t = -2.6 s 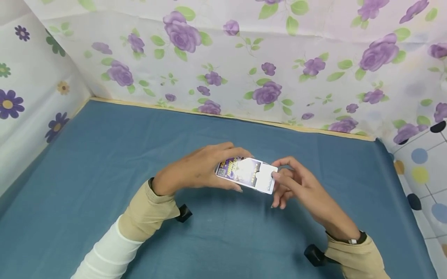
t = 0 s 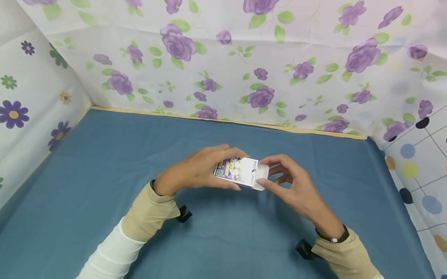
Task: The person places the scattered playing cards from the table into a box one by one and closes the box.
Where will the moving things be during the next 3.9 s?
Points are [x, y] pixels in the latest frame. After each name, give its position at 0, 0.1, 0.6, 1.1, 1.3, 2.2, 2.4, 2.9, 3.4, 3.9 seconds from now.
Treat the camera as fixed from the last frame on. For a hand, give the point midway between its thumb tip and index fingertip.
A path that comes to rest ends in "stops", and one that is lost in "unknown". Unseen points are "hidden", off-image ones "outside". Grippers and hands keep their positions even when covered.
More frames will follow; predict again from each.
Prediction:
right hand: [257, 172] [257, 171] [256, 168] [253, 167] [260, 161] [258, 167] [259, 166] [260, 166] [258, 167] [259, 164]

